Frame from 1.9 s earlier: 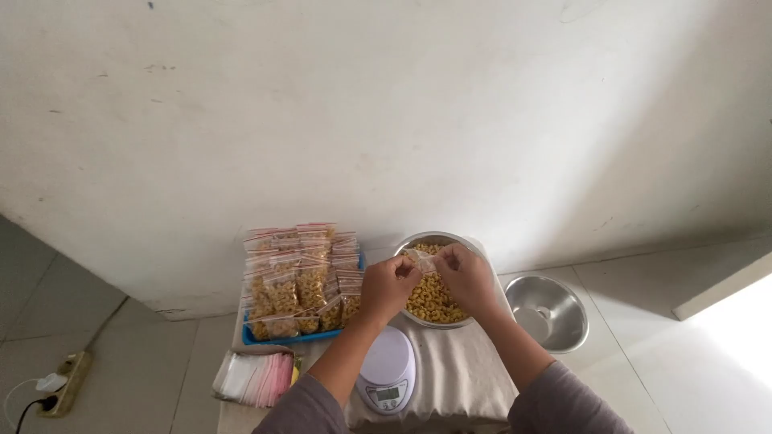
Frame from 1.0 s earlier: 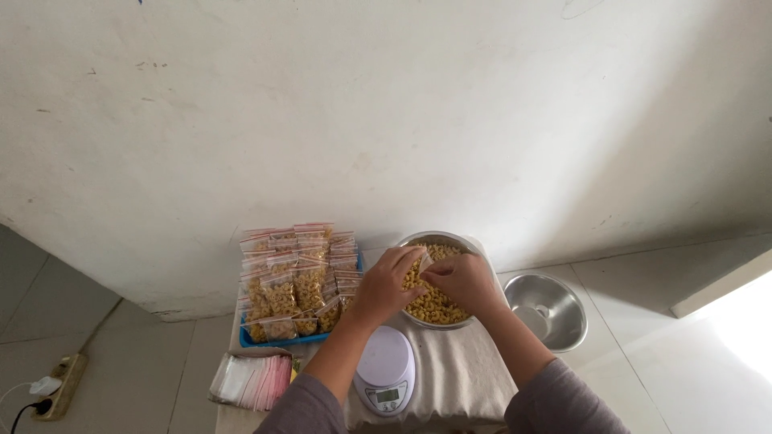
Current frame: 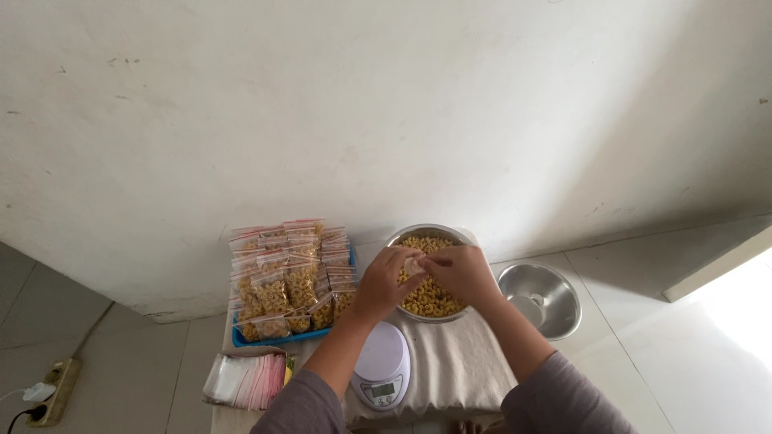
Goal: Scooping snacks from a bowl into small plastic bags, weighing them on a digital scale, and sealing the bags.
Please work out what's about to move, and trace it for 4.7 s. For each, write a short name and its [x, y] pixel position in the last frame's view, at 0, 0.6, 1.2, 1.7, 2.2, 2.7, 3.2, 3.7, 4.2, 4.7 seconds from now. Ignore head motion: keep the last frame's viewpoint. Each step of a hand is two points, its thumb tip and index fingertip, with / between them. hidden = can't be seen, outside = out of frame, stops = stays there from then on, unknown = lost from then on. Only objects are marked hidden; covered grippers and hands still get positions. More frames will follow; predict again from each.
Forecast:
small clear zip bag: [413, 263] [394, 251] [392, 249] [395, 255] stops
metal spoon: hidden [464, 269] [459, 263] [464, 256] [464, 241] [456, 241] [455, 241] [454, 240] [460, 235] [458, 266]
left hand: [424, 275]/[418, 254] [405, 258]/[393, 239] [402, 254]/[389, 234] [407, 262]/[397, 241] [409, 270]/[403, 246] [411, 272]/[403, 247] [412, 271]/[402, 247] [410, 272]/[401, 247] [408, 267]/[396, 246] [407, 262]/[395, 244]
right hand: [426, 260]/[425, 261] [456, 268]/[455, 275] [472, 250]/[463, 258] [489, 241]/[476, 248] [490, 228]/[475, 234] [481, 226]/[467, 234] [479, 227]/[463, 235] [476, 225]/[461, 234] [485, 222]/[470, 229] [476, 252]/[470, 261]

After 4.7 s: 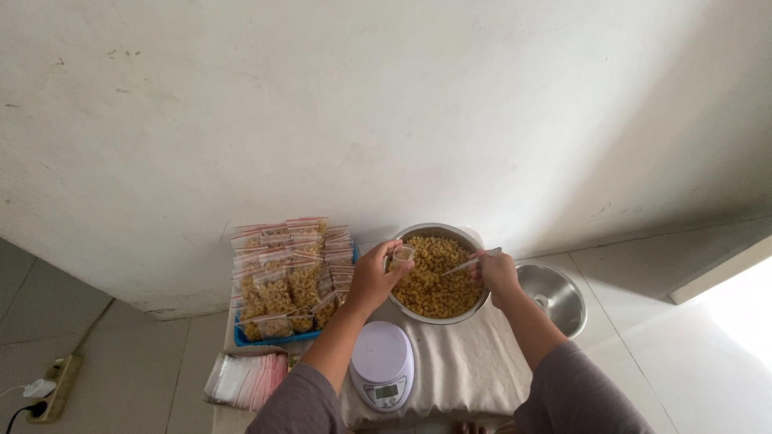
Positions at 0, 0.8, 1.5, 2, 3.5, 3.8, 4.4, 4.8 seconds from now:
metal spoon: [463, 265] [474, 242] [462, 243] [462, 242] [459, 236] [470, 249] [468, 255] [475, 242]
right hand: [482, 251]/[476, 260] [501, 229]/[485, 235] [487, 229]/[470, 237] [488, 229]/[471, 236] [487, 222]/[468, 230] [487, 233]/[477, 241] [495, 241]/[481, 248] [502, 229]/[486, 235]

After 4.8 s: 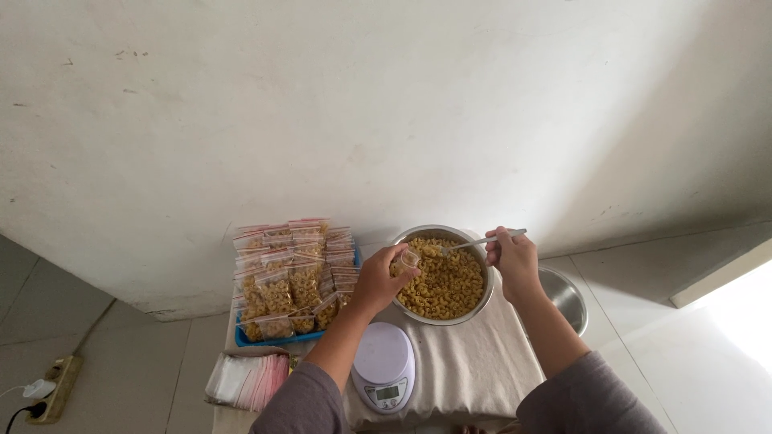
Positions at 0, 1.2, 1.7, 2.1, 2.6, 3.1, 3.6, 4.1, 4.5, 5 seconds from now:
metal spoon: [476, 242] [469, 239] [467, 238] [464, 238] [465, 247] [469, 264] [479, 244] [471, 238] stops
right hand: [503, 230]/[487, 236] [493, 227]/[476, 234] [492, 224]/[475, 232] [489, 226]/[472, 232] [481, 233]/[469, 241] [490, 249]/[478, 257] [507, 232]/[491, 238] [497, 226]/[480, 233] stops

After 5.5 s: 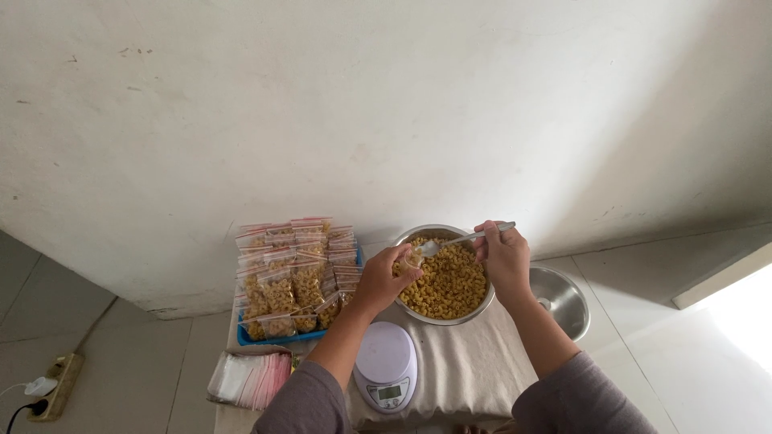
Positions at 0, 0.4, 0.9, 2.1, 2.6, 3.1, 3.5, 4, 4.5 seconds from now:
metal spoon: [468, 236] [477, 235] [469, 264] [474, 238] [473, 238] [470, 238] [468, 236] [466, 264] [471, 262]
right hand: [491, 224]/[474, 231] [500, 223]/[484, 231] [490, 249]/[483, 257] [501, 226]/[483, 233] [497, 227]/[481, 233] [496, 225]/[479, 233] [493, 224]/[475, 231] [471, 250]/[465, 260] [491, 246]/[483, 254]

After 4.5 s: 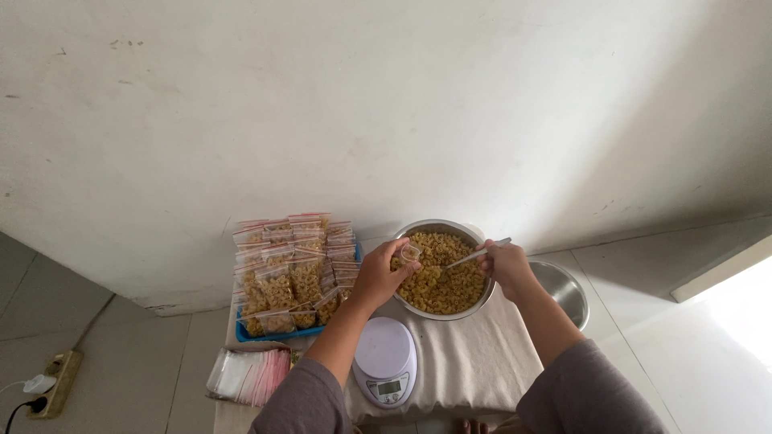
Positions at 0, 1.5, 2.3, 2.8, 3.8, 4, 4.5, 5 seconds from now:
metal spoon: [469, 257] [475, 231] [474, 229] [471, 231] [430, 248] [445, 241] [472, 259] [480, 247]
right hand: [490, 241]/[482, 249] [500, 219]/[483, 224] [499, 217]/[482, 224] [496, 218]/[479, 223] [424, 247]/[425, 246] [457, 225]/[451, 232] [484, 246]/[477, 254] [508, 231]/[492, 237]

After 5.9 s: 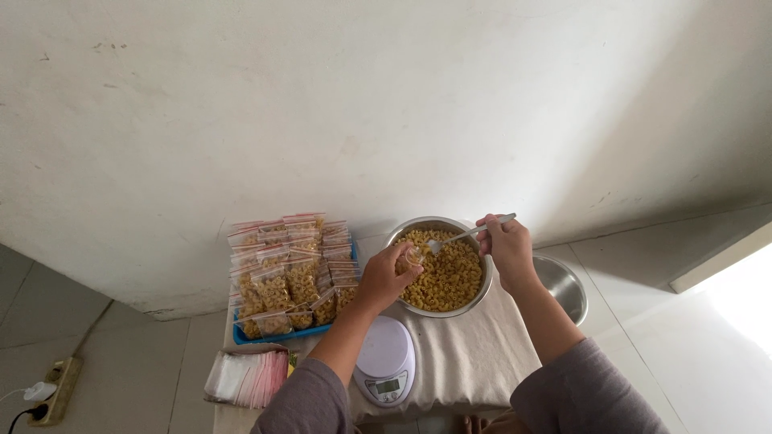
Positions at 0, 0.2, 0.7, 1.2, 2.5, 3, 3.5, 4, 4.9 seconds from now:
metal spoon: [470, 231] [468, 231] [464, 229] [470, 247] [475, 232] [469, 233] [467, 232] [465, 233] [463, 256]
right hand: [494, 217]/[477, 225] [493, 216]/[476, 225] [488, 215]/[472, 223] [483, 229]/[476, 240] [501, 220]/[485, 227] [495, 221]/[476, 226] [490, 218]/[473, 226] [489, 218]/[472, 226] [470, 245]/[464, 254]

